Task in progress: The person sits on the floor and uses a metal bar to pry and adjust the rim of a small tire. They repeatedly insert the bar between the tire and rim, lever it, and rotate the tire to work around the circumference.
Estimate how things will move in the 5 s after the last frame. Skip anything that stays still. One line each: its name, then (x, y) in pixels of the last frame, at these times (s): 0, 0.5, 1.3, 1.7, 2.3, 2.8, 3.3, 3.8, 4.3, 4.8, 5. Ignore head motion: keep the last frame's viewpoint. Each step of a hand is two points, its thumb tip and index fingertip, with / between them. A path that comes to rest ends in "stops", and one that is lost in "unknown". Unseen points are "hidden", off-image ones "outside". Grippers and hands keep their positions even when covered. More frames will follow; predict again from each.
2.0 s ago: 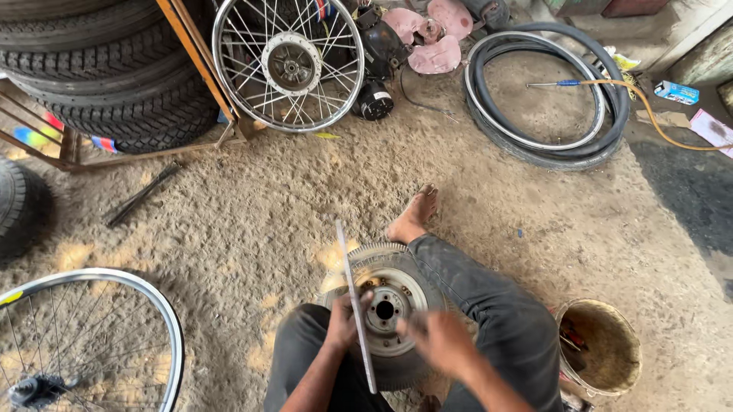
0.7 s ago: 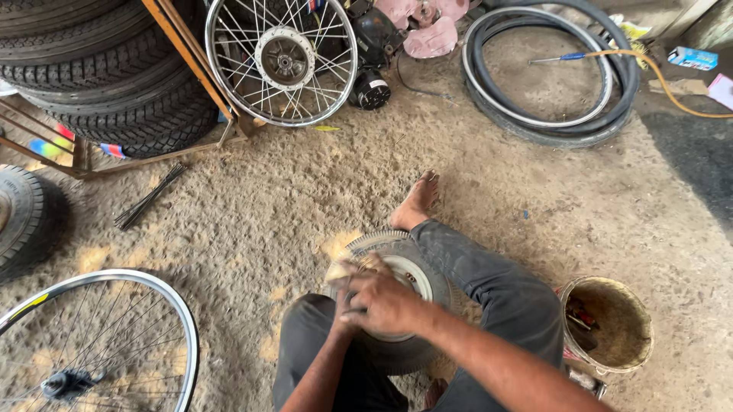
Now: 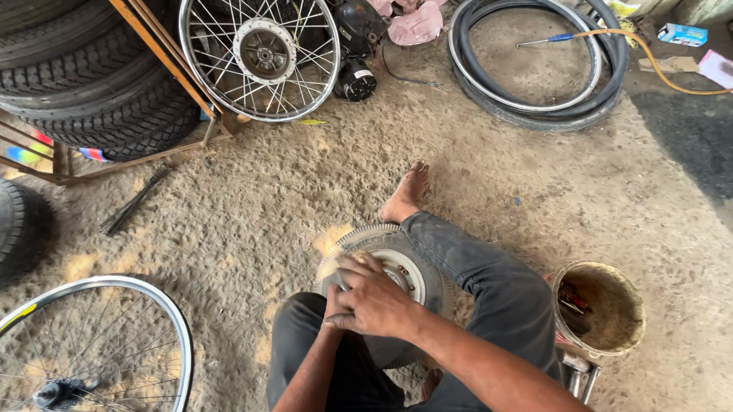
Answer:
metal T-handle wrench bar: (347, 295) (365, 296) (351, 292) (365, 305) (333, 290) (364, 296) (371, 306) (394, 321) (382, 319) (371, 312) (372, 304)
left hand: (340, 279)/(364, 271) (368, 294)/(369, 284) (370, 286)/(365, 280) (375, 291)/(372, 282) (353, 278)/(357, 287) (378, 290)/(375, 310) (384, 295)/(383, 304) (401, 307)/(394, 317) (369, 332)/(368, 332) (398, 361)/(398, 370) (401, 360)/(401, 372)
right hand: (329, 332)/(342, 305) (345, 320)/(356, 285) (466, 259)/(460, 258) (453, 253)/(453, 263) (456, 253)/(452, 268) (449, 255)/(448, 270) (444, 259)/(443, 273) (450, 258)/(443, 254) (380, 264)/(388, 230) (361, 265)/(367, 232) (366, 258)/(372, 228)

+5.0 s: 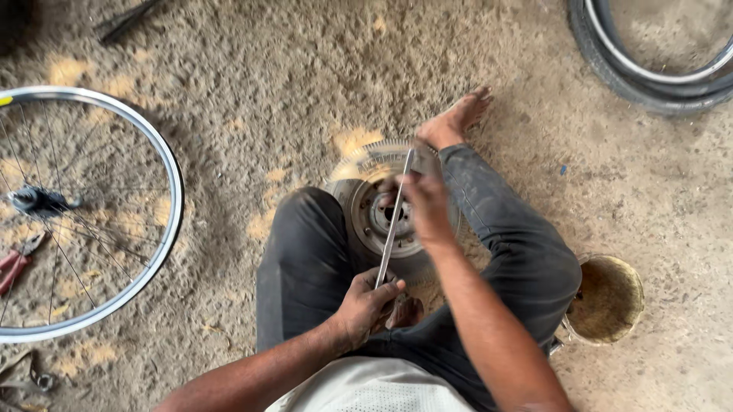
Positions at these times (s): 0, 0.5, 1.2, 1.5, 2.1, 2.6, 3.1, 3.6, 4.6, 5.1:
metal T-handle wrench bar: (394, 223) (385, 238) (372, 258) (393, 232) (369, 237) (373, 245) (377, 248) (374, 235) (375, 236) (405, 243)
left hand: (402, 285)/(397, 294) (426, 283)/(426, 282) (346, 264)/(323, 264) (373, 320)/(355, 312) (363, 240)/(348, 237) (385, 295)/(379, 284) (366, 266)/(352, 260) (379, 282)/(383, 267) (386, 264)/(380, 253) (401, 271)/(398, 227)
right hand: (409, 176)/(422, 142) (251, 208)/(259, 143) (409, 223)/(427, 216) (375, 213)/(420, 175) (377, 228)/(384, 223) (361, 242)/(352, 202) (385, 203)/(390, 198) (370, 246)/(358, 204) (354, 249)/(347, 220) (411, 167)/(424, 157)

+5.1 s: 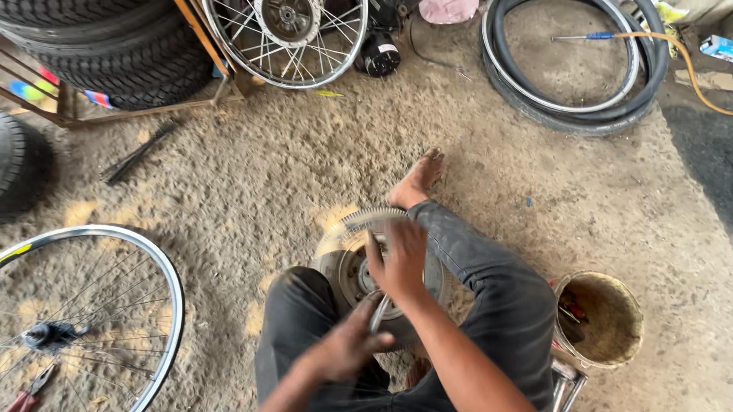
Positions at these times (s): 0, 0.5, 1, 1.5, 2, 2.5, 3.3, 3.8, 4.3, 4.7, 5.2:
metal T-handle wrench bar: (381, 304) (360, 290) (378, 326) (367, 304) (368, 322) (373, 297) (320, 296) (363, 306) (388, 314) (395, 317) (410, 309)
left hand: (385, 334)/(376, 292) (380, 285)/(376, 298) (390, 310)/(386, 309) (383, 297)/(373, 308) (387, 295)/(382, 306) (382, 298)/(382, 291) (345, 274)/(346, 296) (388, 293)/(383, 311) (407, 304)/(409, 308) (405, 320)/(403, 308) (441, 381)/(442, 385)
right hand: (368, 235)/(376, 225) (263, 402)/(241, 342) (368, 263)/(374, 236) (376, 360)/(397, 352) outside (329, 268)/(337, 268) (493, 256)/(502, 279) (483, 259)/(496, 282) (431, 282)/(439, 255) (393, 273)/(402, 238) (401, 276)/(404, 245)

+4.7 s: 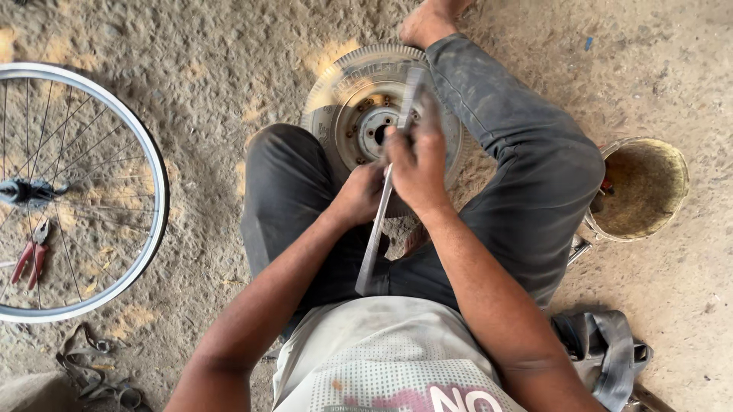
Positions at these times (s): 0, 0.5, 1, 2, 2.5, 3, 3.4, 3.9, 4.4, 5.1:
metal T-handle wrench bar: (388, 183) (408, 174) (399, 177) (383, 183) (395, 192) (445, 164) (440, 173) (400, 195) (394, 187) (417, 151)
left hand: (400, 186)/(400, 173) (433, 254)/(434, 256) (473, 247)/(476, 249) (367, 247)/(359, 225) (394, 184)/(386, 163) (413, 175)/(394, 161) (434, 227)/(419, 198) (389, 182)/(369, 177) (393, 229)/(387, 219) (415, 226)/(402, 189)
right hand: (391, 128)/(408, 79) (400, 133)/(409, 90) (265, 163)/(274, 94) (400, 114)/(446, 74) (402, 216)/(404, 195) (523, 127)/(524, 137) (419, 147)/(437, 113) (399, 190)/(406, 184) (378, 183)/(385, 138) (413, 102)/(452, 65)

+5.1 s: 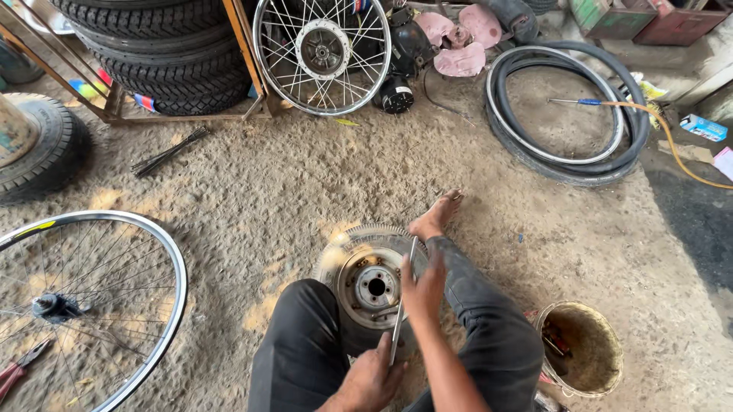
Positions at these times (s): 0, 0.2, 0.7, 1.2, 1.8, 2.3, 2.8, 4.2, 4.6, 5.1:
metal T-handle wrench bar: (403, 300) (391, 310) (386, 320) (397, 303) (406, 302) (383, 306) (386, 316) (358, 304) (396, 311) (421, 335)
left hand: (402, 367)/(390, 335) (387, 368)/(387, 343) (364, 354)/(356, 342) (394, 310)/(387, 300) (436, 349)/(427, 308) (411, 307)/(408, 306) (405, 318)/(402, 322) (381, 294)/(376, 315) (414, 304)/(412, 320) (431, 326)/(426, 334)
right hand: (400, 264)/(424, 243) (380, 313)/(394, 279) (404, 271)/(409, 265) (385, 315)/(383, 314) (344, 275)/(350, 225) (437, 331)/(435, 347) (358, 401)/(372, 395) (502, 313)/(513, 332) (501, 315)/(510, 337) (454, 294)/(485, 276)

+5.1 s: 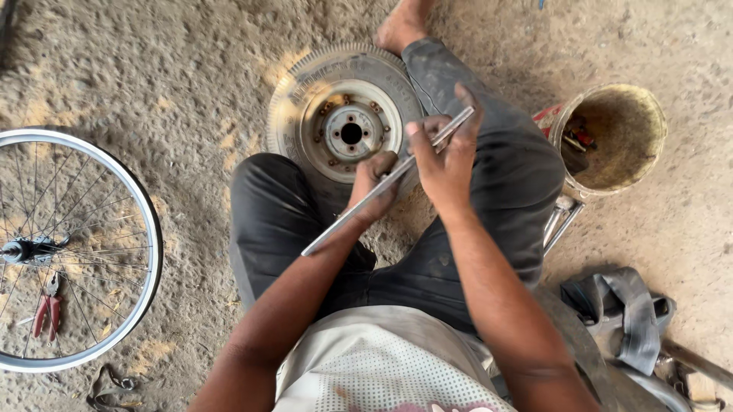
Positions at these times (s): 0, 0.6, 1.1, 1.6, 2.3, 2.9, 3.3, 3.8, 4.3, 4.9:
metal T-handle wrench bar: (388, 181) (405, 177) (419, 171) (416, 175) (418, 153) (407, 157) (386, 157) (381, 128) (371, 154) (378, 169)
left hand: (404, 163)/(399, 175) (394, 223)/(390, 221) (401, 216)/(393, 206) (406, 223)/(404, 218) (410, 203)/(400, 183) (449, 186)/(441, 169) (422, 197)/(418, 194) (355, 97)/(336, 99) (363, 215)/(346, 177) (366, 187)/(349, 171)
right hand: (419, 125)/(463, 85) (438, 124)/(465, 89) (444, 120)/(464, 87) (571, 66)/(555, 58) (497, 22)/(441, 40) outside/(450, 4) (423, 159)/(429, 143) (413, 165)/(438, 146) (363, 143)/(399, 101) (388, 136)/(394, 115)

